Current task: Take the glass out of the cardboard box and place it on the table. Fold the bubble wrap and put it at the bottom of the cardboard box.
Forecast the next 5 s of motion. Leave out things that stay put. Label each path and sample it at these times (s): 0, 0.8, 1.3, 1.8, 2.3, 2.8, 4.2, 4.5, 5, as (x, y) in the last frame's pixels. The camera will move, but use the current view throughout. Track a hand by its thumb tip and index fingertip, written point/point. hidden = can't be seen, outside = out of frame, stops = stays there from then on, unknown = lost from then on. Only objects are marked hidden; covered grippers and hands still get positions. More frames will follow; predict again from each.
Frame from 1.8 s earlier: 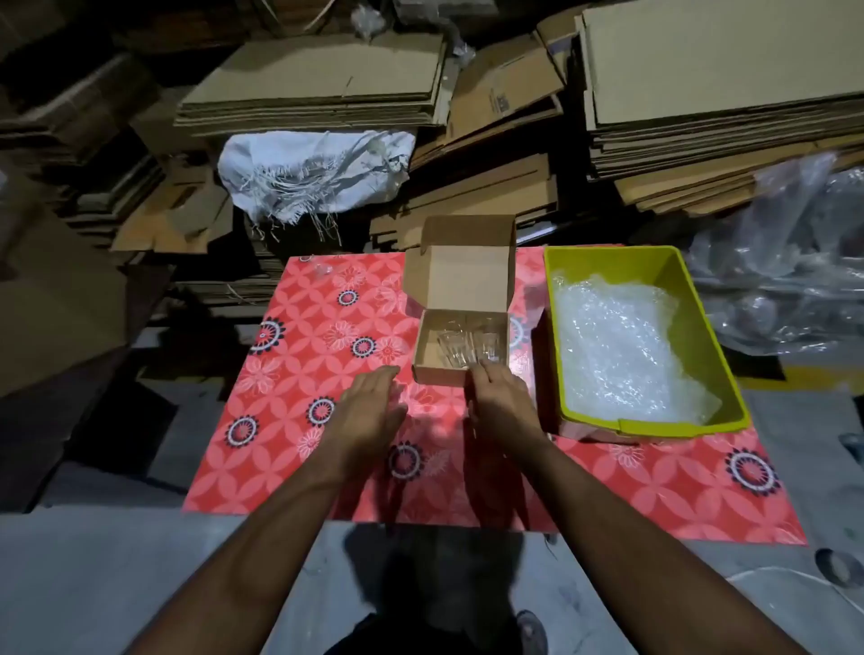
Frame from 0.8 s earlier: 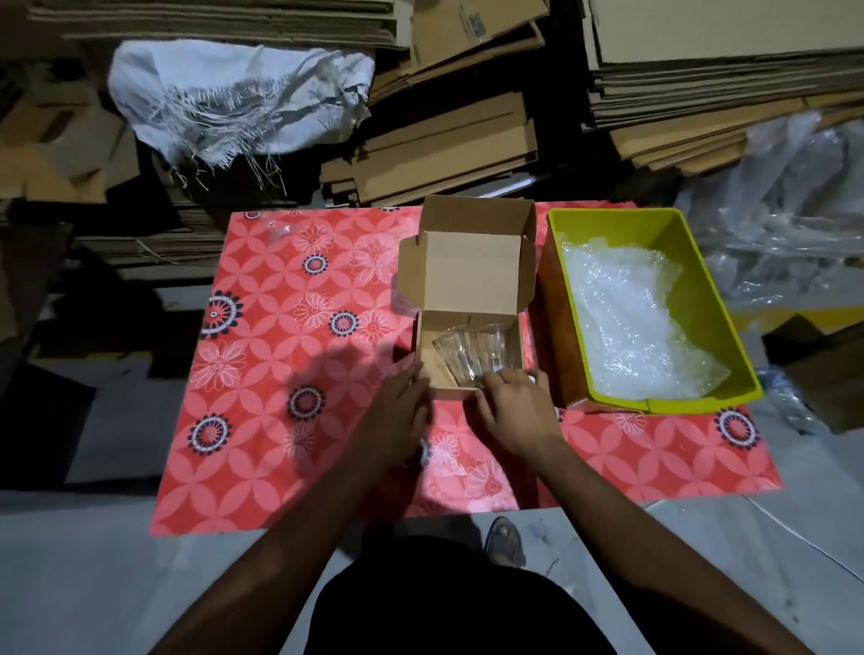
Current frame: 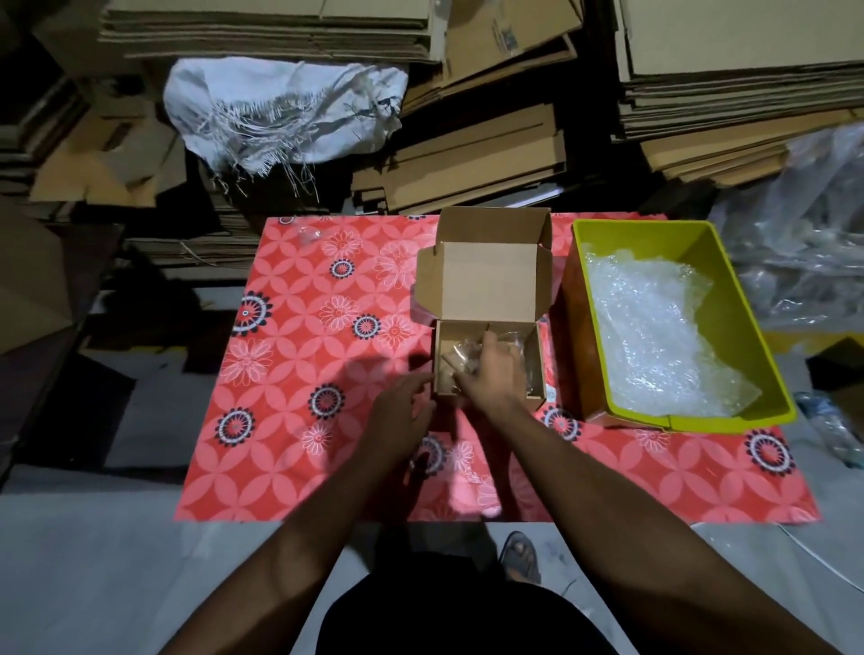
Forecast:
clear drinking glass: (466, 357) (355, 380) (354, 367) (348, 371) (310, 377) (336, 388) stops
clear drinking glass: (512, 348) (501, 351) (486, 356) (428, 362) (370, 374) (390, 379) stops
clear bubble wrap sheet: hidden hidden hidden hidden hidden hidden (544, 343) (458, 370) (454, 372)
left hand: (430, 401)/(433, 372) (380, 395)/(358, 354) (380, 386)/(352, 348) (369, 386)/(347, 345) (336, 392)/(311, 355) (373, 362)/(362, 321) (500, 316)/(537, 320) (449, 354)/(459, 362) (431, 367)/(441, 376)
right hand: (461, 371)/(478, 348) (496, 368)/(505, 349) (487, 375)/(509, 351) (420, 382)/(438, 343) (378, 391)/(395, 352) (406, 354)/(423, 322) (585, 385)/(575, 377) (513, 437)/(485, 390) (504, 401)/(521, 405)

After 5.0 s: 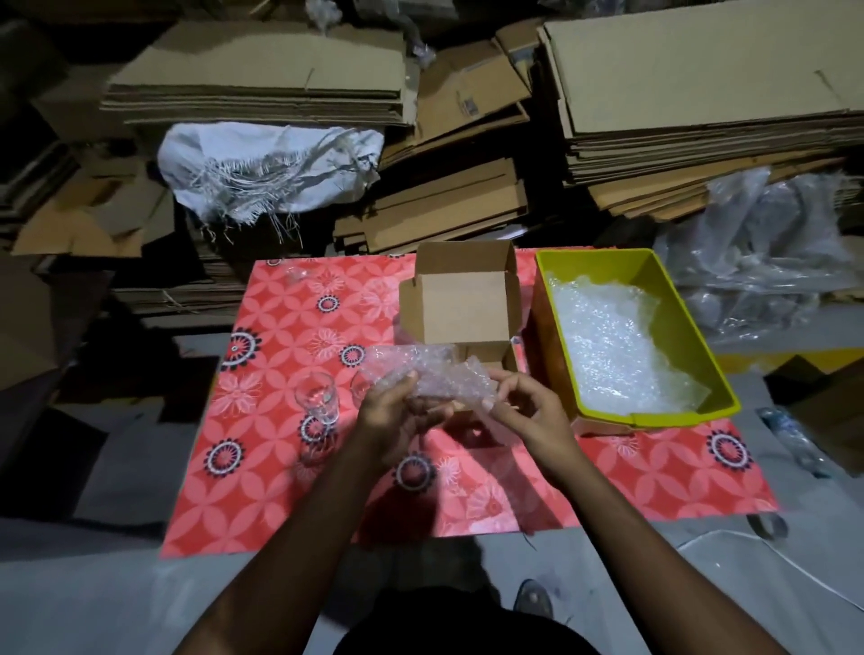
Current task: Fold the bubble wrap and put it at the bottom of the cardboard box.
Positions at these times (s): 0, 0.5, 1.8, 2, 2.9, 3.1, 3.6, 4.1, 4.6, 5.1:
clear bubble wrap sheet: (439, 381) (455, 381) (482, 390) (487, 393) (488, 365) (485, 374) (464, 374) (466, 383) (477, 392) (478, 407)
left hand: (417, 379)/(427, 388) (416, 371)/(415, 372) (465, 385)/(439, 326) (445, 375)/(425, 325) (442, 353)/(449, 355) (425, 338)/(432, 338) (421, 320)/(443, 333) (455, 348)/(443, 349) (463, 368)/(442, 354) (444, 400)/(458, 378)
right hand: (485, 402)/(500, 405) (499, 389)/(506, 385) (507, 380)/(496, 359) (514, 382)/(502, 377) (521, 357)/(517, 348) (522, 404)/(509, 392) (479, 374)/(484, 361) (494, 350)/(511, 377) (495, 371)/(514, 388) (507, 389)/(497, 393)

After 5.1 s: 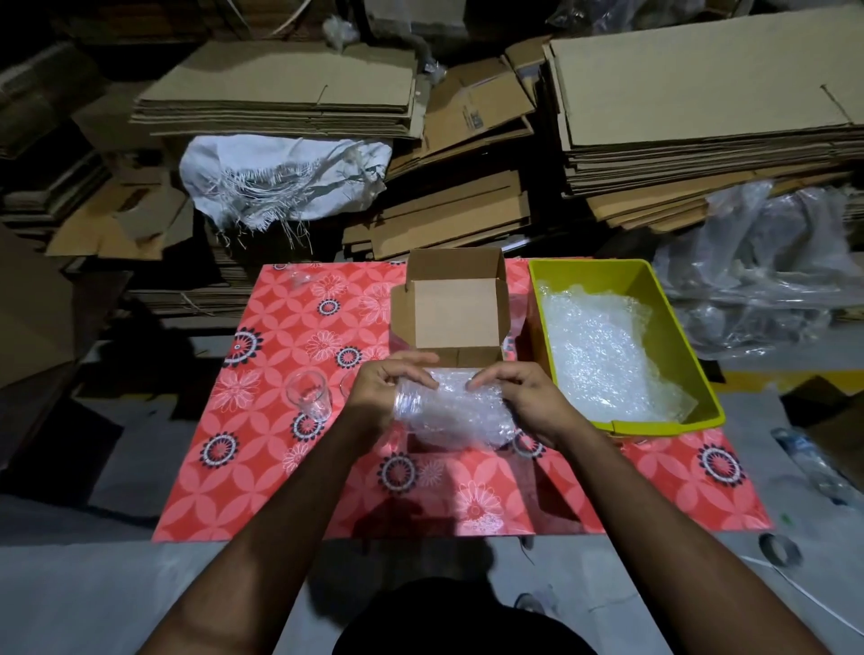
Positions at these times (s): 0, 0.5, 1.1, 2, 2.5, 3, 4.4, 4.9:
clear bubble wrap sheet: (455, 408) (455, 404) (462, 403) (439, 387) (448, 369) (446, 371) (459, 380) (457, 384)
left hand: (422, 399)/(436, 378) (424, 389)/(427, 357) (421, 364)/(414, 372) (402, 386)/(392, 373) (393, 379)/(383, 367) (420, 388)/(417, 371) (434, 404)/(425, 400) (436, 431)/(417, 421)
right hand: (486, 392)/(473, 394) (480, 384)/(469, 363) (479, 390)/(483, 407) (484, 398)/(491, 390) (494, 370)/(508, 354) (481, 382)/(479, 370) (470, 408)/(479, 410) (470, 408)/(476, 419)

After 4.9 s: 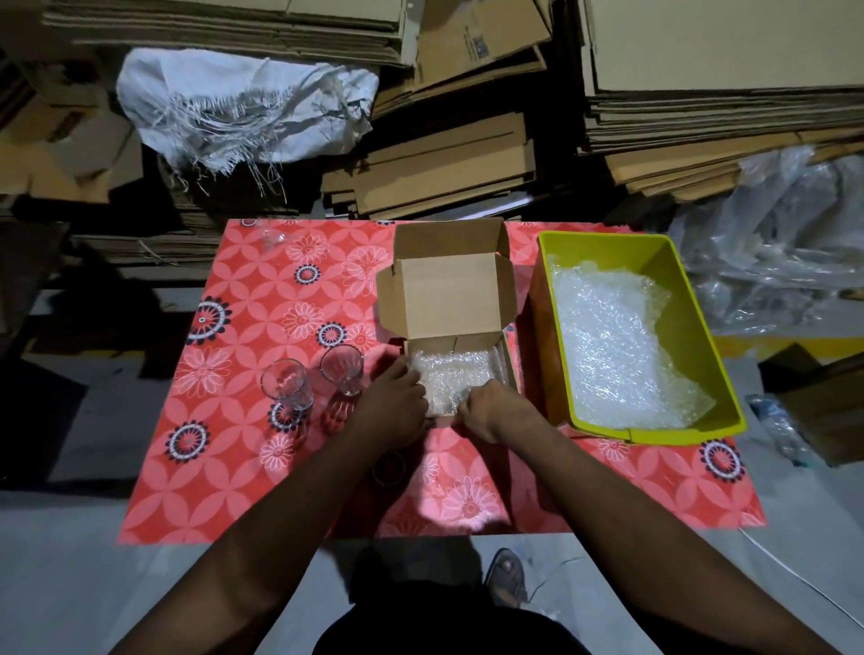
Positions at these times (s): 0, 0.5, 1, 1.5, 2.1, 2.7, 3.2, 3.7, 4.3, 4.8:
clear bubble wrap sheet: hidden hidden (603, 352) (592, 340) (475, 405) (457, 413) (442, 450) (465, 412) (468, 433) (465, 420)
left hand: (430, 426)/(408, 411) (447, 395)/(446, 372) (566, 367)/(562, 348) (579, 352)/(564, 346) (449, 387)/(454, 374) (386, 383)/(361, 333) (385, 422)/(353, 387) (456, 414)/(458, 416) (464, 396)/(475, 418) (423, 328)/(439, 310)
right hand: (468, 401)/(473, 410) (504, 349)/(508, 352) (586, 371)/(614, 354) (602, 355)/(620, 346) (513, 410)/(525, 391) (536, 394)/(541, 393) (507, 424)/(516, 424) (469, 415)/(476, 430) (470, 423)/(442, 390) (489, 407)/(498, 411)

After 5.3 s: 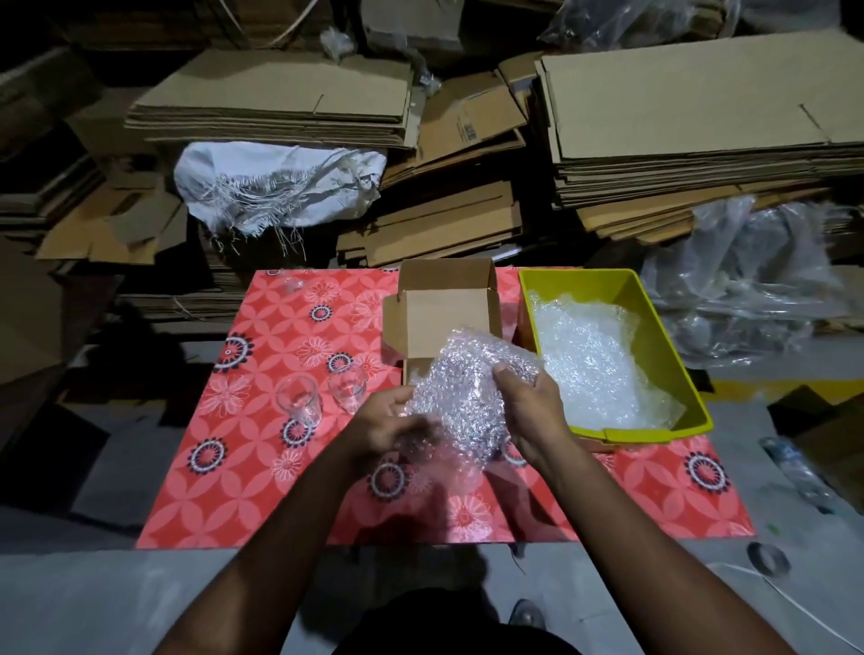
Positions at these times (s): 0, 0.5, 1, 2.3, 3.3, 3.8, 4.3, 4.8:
clear bubble wrap sheet: (462, 398) (453, 394) (443, 385) (450, 383) (455, 391) (452, 390) (450, 393) (448, 402)
left hand: (437, 427)/(426, 403) (388, 394)/(387, 380) (387, 406)/(379, 379) (439, 405)/(444, 393) (430, 405)/(437, 389) (432, 407)/(439, 395) (428, 426)/(430, 422) (400, 443)/(393, 449)
right hand: (493, 370)/(492, 362) (495, 395)/(504, 384) (505, 391)/(515, 368) (452, 416)/(451, 393) (468, 409)/(469, 408) (468, 411)/(469, 405) (473, 418)/(460, 409) (468, 434)/(471, 434)

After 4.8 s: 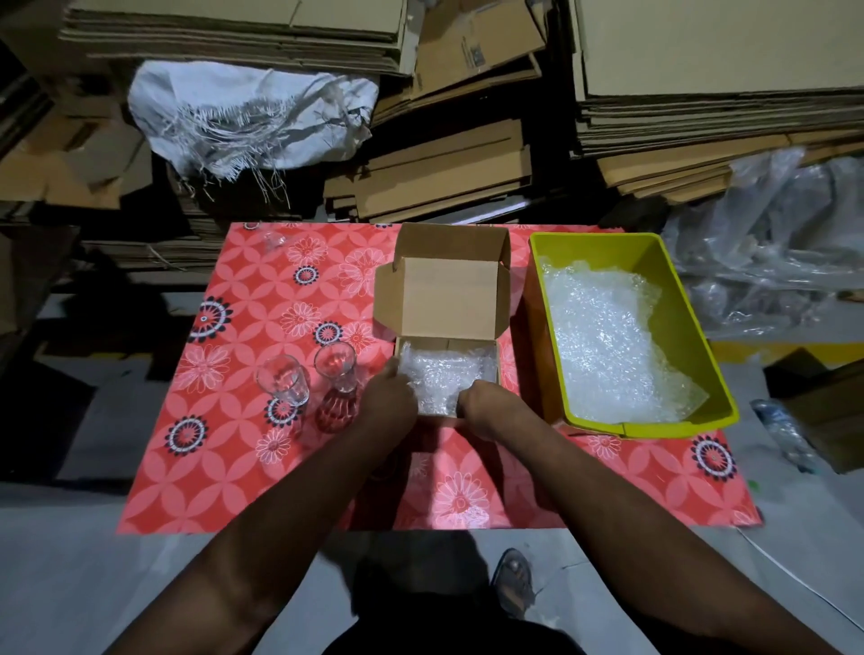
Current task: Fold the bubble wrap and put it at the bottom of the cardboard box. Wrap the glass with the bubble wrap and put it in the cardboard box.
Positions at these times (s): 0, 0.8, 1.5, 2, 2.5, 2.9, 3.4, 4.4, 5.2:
clear drinking glass: (336, 366) (336, 366) (336, 366) (336, 366) (336, 366) (336, 366) (338, 373) (461, 430) (405, 404)
clear bubble wrap sheet: (445, 378) (443, 384) (446, 384) (450, 386) (456, 359) stops
left hand: (394, 421)/(386, 426) (376, 386)/(389, 373) (373, 415)/(375, 420) (411, 442)/(413, 435) (430, 426)/(429, 419) (436, 406)/(436, 383) (342, 399)/(327, 359) (474, 460)/(467, 409) (427, 425)/(408, 377)
right hand: (467, 416)/(470, 414) (492, 392)/(485, 375) (509, 408)/(497, 405) (518, 399)/(489, 383) (605, 403)/(590, 359) (600, 339)/(597, 334) (443, 420)/(440, 417) (459, 453)/(465, 417) (595, 370)/(599, 353)

